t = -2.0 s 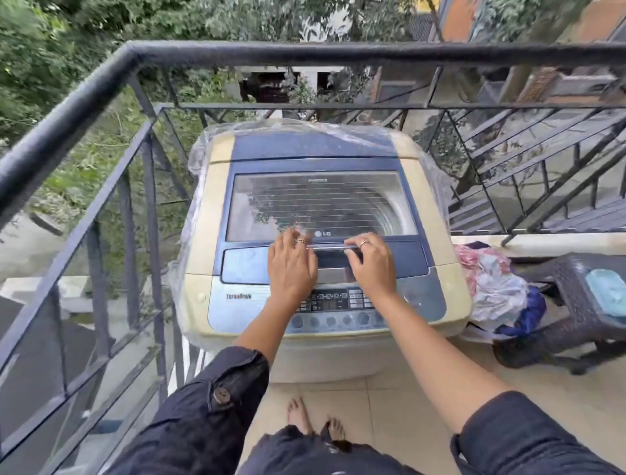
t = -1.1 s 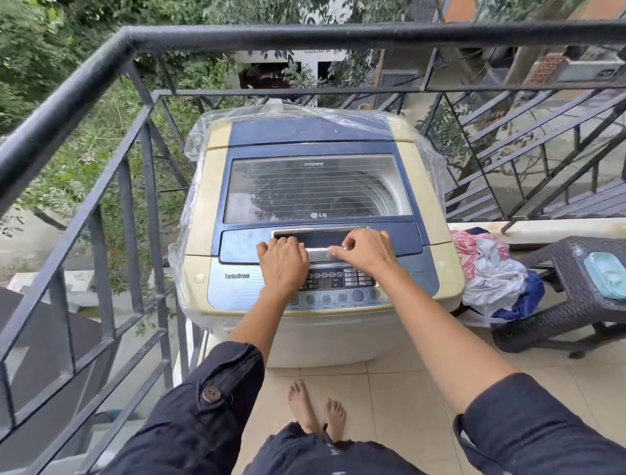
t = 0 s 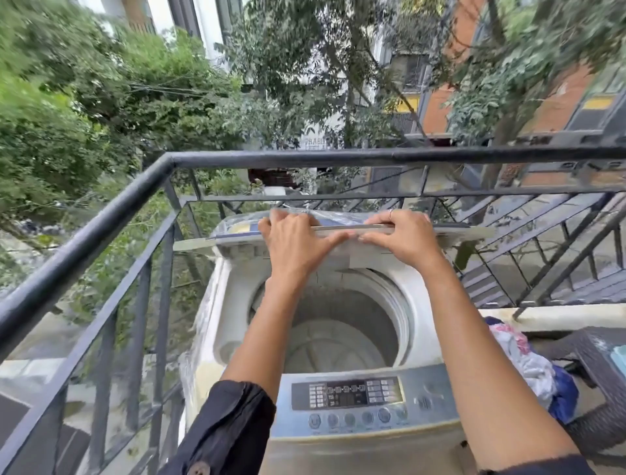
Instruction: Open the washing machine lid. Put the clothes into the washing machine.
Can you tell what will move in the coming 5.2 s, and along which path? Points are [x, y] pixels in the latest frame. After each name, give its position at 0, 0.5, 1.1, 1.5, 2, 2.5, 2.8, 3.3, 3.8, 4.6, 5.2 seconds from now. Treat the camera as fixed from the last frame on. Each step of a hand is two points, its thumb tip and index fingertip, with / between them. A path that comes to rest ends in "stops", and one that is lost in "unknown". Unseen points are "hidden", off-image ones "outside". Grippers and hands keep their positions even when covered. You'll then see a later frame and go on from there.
washing machine lid with glass window: [333, 232] [330, 214] [326, 188] [326, 186] [326, 186] [333, 189] stops
left hand: [351, 228]/[315, 226] [328, 177]/[315, 177] [302, 159]/[290, 155] [301, 159]/[286, 152] [286, 166]/[282, 154] [305, 178]/[292, 144] [314, 176]/[306, 156] [347, 200]/[346, 190] [440, 233]/[438, 243] [555, 292]/[548, 293] [500, 353]/[475, 371]
right hand: [355, 233]/[364, 219] [354, 178]/[380, 171] [366, 155]/[366, 129] [358, 157]/[362, 123] [354, 171]/[366, 132] [355, 174]/[369, 134] [366, 175]/[367, 152] [395, 199]/[392, 191] [475, 248]/[475, 245] [600, 298]/[597, 298] [543, 356]/[545, 357]

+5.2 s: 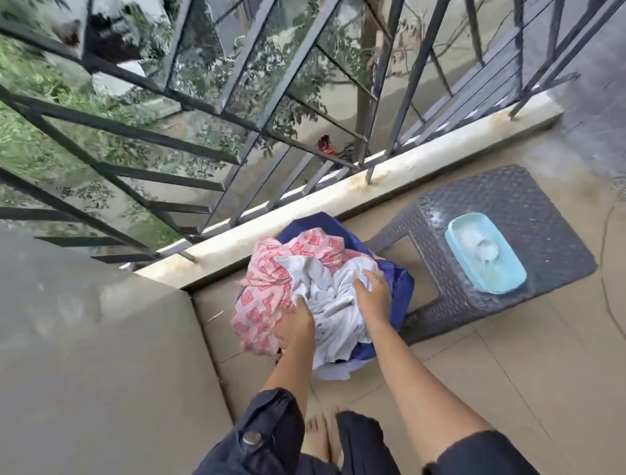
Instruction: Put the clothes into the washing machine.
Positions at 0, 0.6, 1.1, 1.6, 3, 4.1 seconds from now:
white garment: [333, 304] [337, 298] [345, 263] [319, 220] outside outside
left hand: [299, 289]/[284, 312] [298, 294]/[308, 302] [260, 245]/[288, 253] [131, 174]/[189, 216] unknown
right hand: [354, 276]/[362, 269] [354, 279]/[354, 280] [378, 239]/[363, 252] [398, 196]/[350, 222] unknown

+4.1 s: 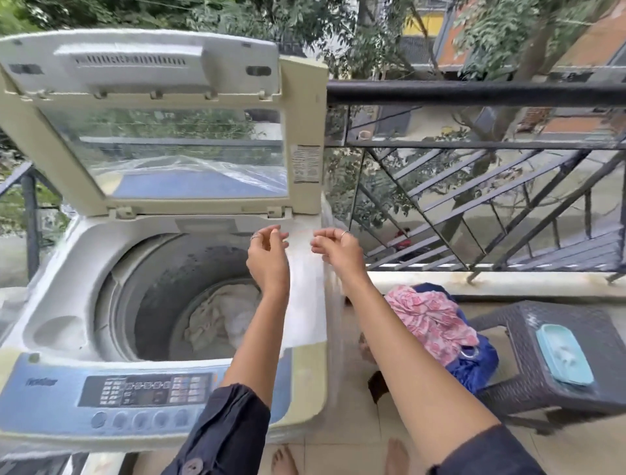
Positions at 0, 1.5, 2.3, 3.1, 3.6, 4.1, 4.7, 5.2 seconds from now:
pink patterned cloth: [430, 321] [418, 328] [449, 287] [427, 232] [281, 216] [211, 259] [246, 331] [246, 331]
left hand: [272, 233]/[278, 229] [409, 299]/[396, 306] [435, 273]/[437, 273] [410, 209]/[423, 220] [235, 189]/[250, 202] [147, 246]/[162, 255] [169, 268]/[171, 262] [223, 247]/[226, 238]
right hand: [317, 242]/[314, 237] [440, 303]/[433, 316] [478, 267]/[461, 272] [466, 198]/[447, 205] [297, 166]/[277, 180] [207, 220]/[206, 233] [223, 254]/[220, 257] [276, 230]/[272, 233]

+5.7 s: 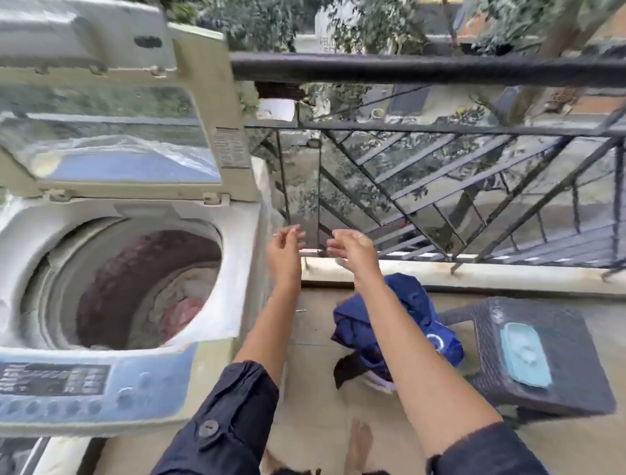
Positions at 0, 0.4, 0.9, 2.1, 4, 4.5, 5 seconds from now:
navy blue curtain with metal rings: [396, 323] [396, 323] [402, 320] [410, 311] hidden hidden [148, 270]
left hand: [292, 232]/[299, 228] [379, 253]/[384, 254] [395, 280]/[382, 279] [401, 274]/[404, 288] unknown
right hand: [335, 234]/[333, 235] [420, 254]/[422, 257] [423, 303]/[420, 310] [430, 286]/[434, 296] unknown

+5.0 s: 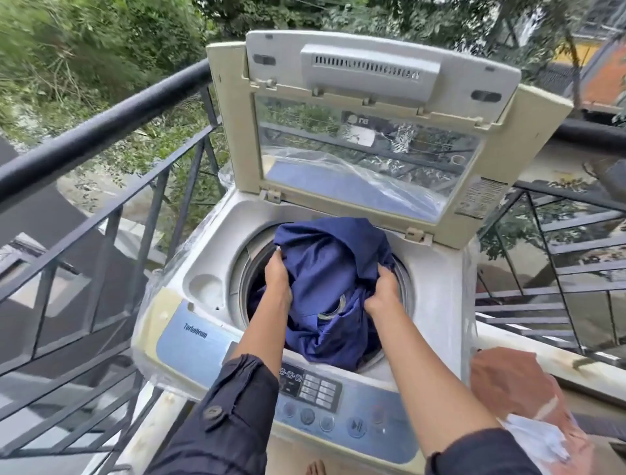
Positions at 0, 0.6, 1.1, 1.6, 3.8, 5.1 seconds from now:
navy blue curtain with metal rings: [328, 284] [330, 317] stops
white towel: [536, 439] [536, 439] [536, 439] [536, 439] [609, 372] [348, 260]
left hand: [285, 248]/[297, 251] [314, 251]/[321, 249] [400, 258]/[413, 255] [566, 330]/[574, 326] [600, 344]/outside [322, 255]/[313, 258]
right hand: [366, 263]/[361, 259] [377, 272]/[361, 267] [455, 274]/[439, 269] outside/[618, 341] outside [399, 271]/[397, 258]

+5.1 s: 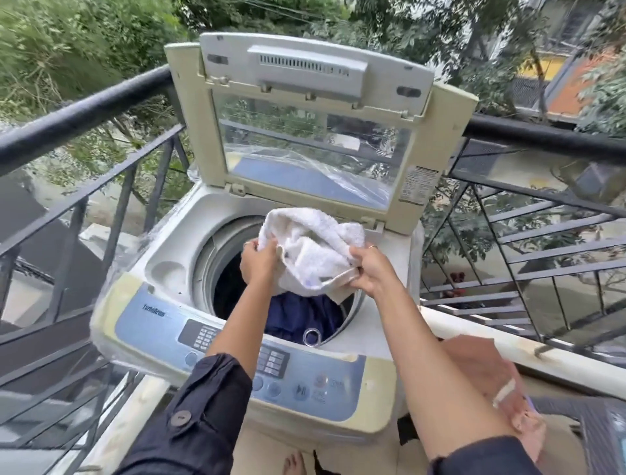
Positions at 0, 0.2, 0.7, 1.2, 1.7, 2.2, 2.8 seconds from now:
white towel: [311, 250] [306, 288] [282, 309] [282, 309] [282, 309] hidden hidden
salmon-colored garment: [489, 382] [489, 382] [489, 382] [489, 382] [489, 382] [487, 386] [488, 396]
left hand: [275, 239]/[270, 243] [281, 254]/[283, 249] [327, 249]/[330, 242] [477, 297]/[476, 292] [516, 341]/[500, 331] [472, 351]/[448, 333] [479, 391]/[475, 383]
right hand: [347, 252]/[346, 240] [335, 256]/[332, 255] [369, 259]/[360, 259] [513, 314]/[498, 310] [570, 379]/[561, 376] [515, 392]/[513, 393] [472, 369]/[473, 376]

